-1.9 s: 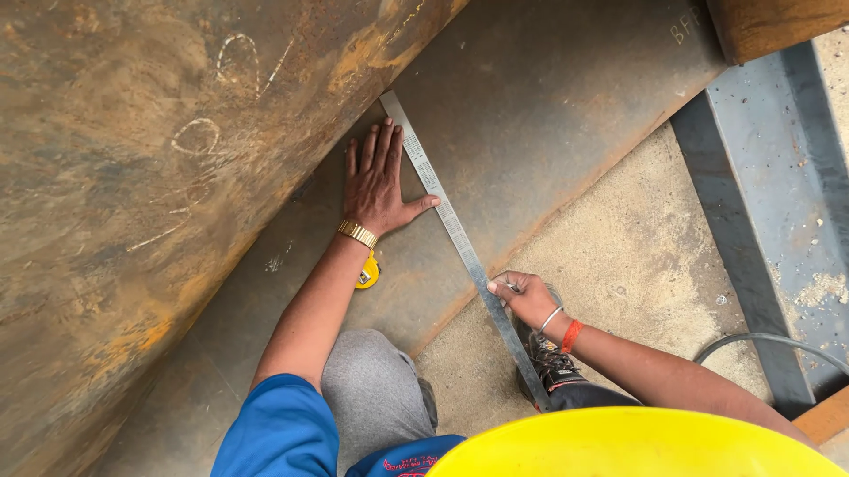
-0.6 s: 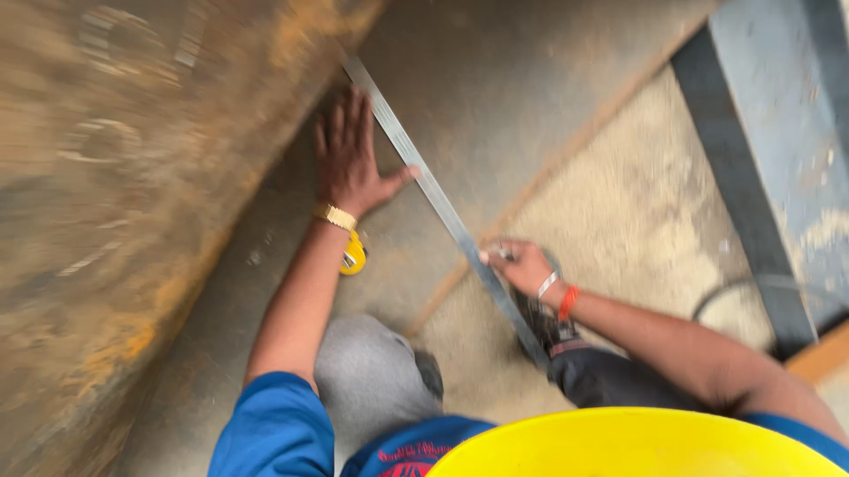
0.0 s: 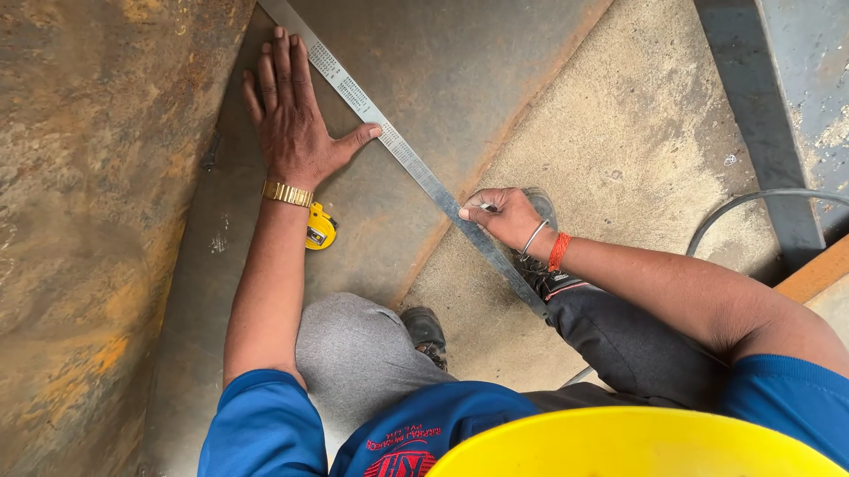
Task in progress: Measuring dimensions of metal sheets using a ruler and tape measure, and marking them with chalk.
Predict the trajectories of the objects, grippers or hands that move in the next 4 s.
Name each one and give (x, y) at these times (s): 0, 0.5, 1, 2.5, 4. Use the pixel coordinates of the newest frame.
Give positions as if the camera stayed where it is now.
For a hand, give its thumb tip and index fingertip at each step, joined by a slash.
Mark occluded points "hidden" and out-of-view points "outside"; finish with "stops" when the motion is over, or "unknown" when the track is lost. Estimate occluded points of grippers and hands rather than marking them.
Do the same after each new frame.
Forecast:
long steel ruler: (409, 159) (411, 156) (442, 164) (463, 155) (435, 128)
white chalk stick: (486, 207) (489, 202) (495, 155) (277, 13) hidden
left hand: (375, 130)/(292, 40) (375, 132)/(287, 46) (371, 136)/(276, 44) (370, 139)/(279, 54) (381, 135)/(296, 48)
right hand: (462, 214)/(466, 213) (465, 210)/(466, 210) (489, 166)/(495, 158) (284, 4)/(276, 2) (487, 214)/(486, 216)

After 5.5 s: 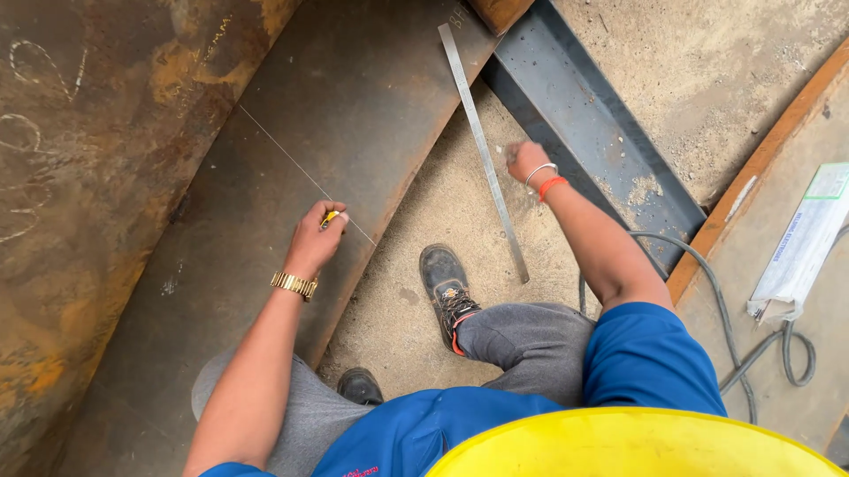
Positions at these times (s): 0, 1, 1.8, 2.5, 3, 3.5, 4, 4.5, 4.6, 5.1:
white chalk stick: hidden (594, 7) outside hidden hidden hidden hidden hidden hidden hidden
left hand: (344, 213)/(342, 207) (324, 226)/(285, 191) (342, 225)/(302, 189) (342, 227)/(304, 193) (341, 228)/(306, 197) (346, 224)/(309, 189) (315, 205)/(291, 191) (314, 206)/(291, 184) (316, 202)/(293, 178) (336, 215)/(304, 183)
right hand: (506, 161)/(506, 157) (601, 13)/(589, 13) outside outside outside outside outside outside outside outside

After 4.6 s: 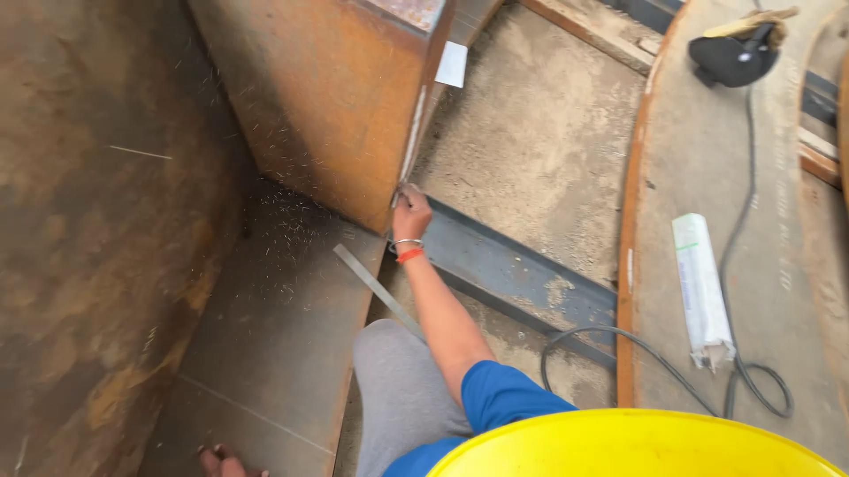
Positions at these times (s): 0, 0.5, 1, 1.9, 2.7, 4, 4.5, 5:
white chalk stick: hidden hidden hidden (422, 120) hidden (395, 206) (392, 199) (398, 248)
left hand: (244, 459)/(216, 441) (269, 466)/(229, 440) (275, 468)/(229, 443) (275, 466)/(229, 439) (272, 471)/(223, 446) (262, 462)/(218, 436) stops
right hand: (405, 193)/(403, 183) (417, 193)/(415, 185) (418, 177)/(417, 167) (421, 127)/(422, 118) (421, 97)/(423, 79) (402, 197)/(401, 192) (399, 184)/(400, 175) (411, 239)/(401, 236)

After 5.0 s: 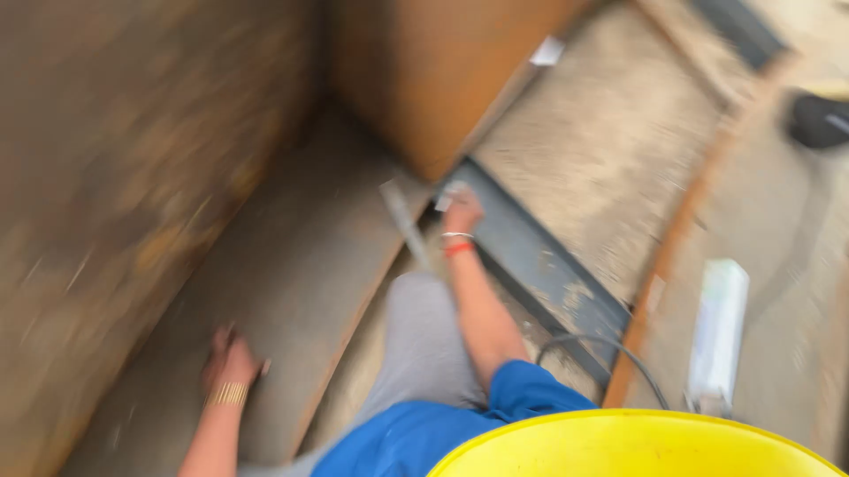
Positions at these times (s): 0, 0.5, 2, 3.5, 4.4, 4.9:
yellow tape measure: hidden (260, 367) (308, 365) (315, 369) (316, 372) (324, 374)
white chalk stick: (444, 200) (368, 241) (378, 255) (375, 268) (376, 270) (380, 274)
left hand: (267, 364)/(232, 325) (278, 372)/(249, 350) (290, 390)/(295, 381) (308, 387)/(301, 393) (309, 390)/(303, 395) (311, 394)/(309, 398)
right hand: (461, 195)/(452, 190) (356, 249)/(367, 240) (381, 276)/(385, 263) (379, 291)/(387, 275) (380, 293)/(388, 278) (386, 296)/(393, 282)

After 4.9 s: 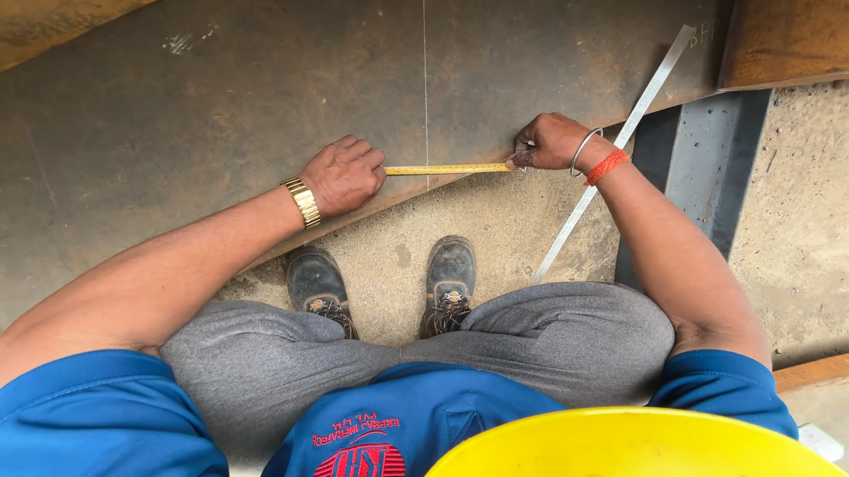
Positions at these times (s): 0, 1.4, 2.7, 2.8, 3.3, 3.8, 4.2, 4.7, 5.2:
yellow tape measure: (391, 171) (393, 172) (395, 171) (395, 170) (395, 169) (395, 168) (397, 167) (394, 141) outside
white chalk stick: (529, 143) hidden (484, 148) (482, 147) (483, 121) (485, 145) (484, 143) (498, 81) outside
left hand: (370, 180)/(364, 180) (372, 182)/(366, 180) (374, 180)/(367, 181) (374, 180)/(367, 181) (373, 180)/(367, 179) (375, 179)/(369, 180) (375, 178)/(370, 177) (368, 145)/(366, 146) outside/(364, 1)
right hand: (510, 169)/(529, 164) (483, 159)/(473, 145) (474, 159)/(477, 150) (473, 158)/(475, 149) (478, 125)/(478, 118) (477, 154)/(475, 147) (473, 151)/(477, 144) (514, 97)/(511, 79) (538, 11)/outside

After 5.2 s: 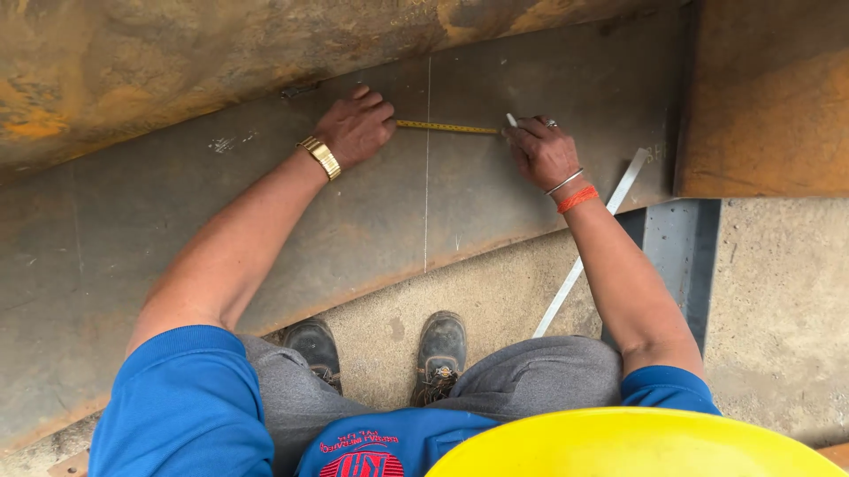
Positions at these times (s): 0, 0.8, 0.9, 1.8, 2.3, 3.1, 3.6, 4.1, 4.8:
white chalk stick: (512, 121) (511, 123) (510, 123) (513, 124) (507, 99) (481, 116) stops
left hand: (377, 132)/(375, 136) (385, 141)/(381, 146) (387, 140)/(384, 145) (393, 141)/(390, 144) (392, 143)/(389, 147) (391, 142)/(389, 143) stops
right hand: (512, 144)/(506, 133) (516, 141)/(508, 132) (516, 141)/(506, 131) (518, 142)/(510, 131) (516, 104)/(519, 89) (478, 121)/(476, 115) (478, 125)/(477, 117) (484, 116)/(482, 108) (482, 125)/(477, 116)

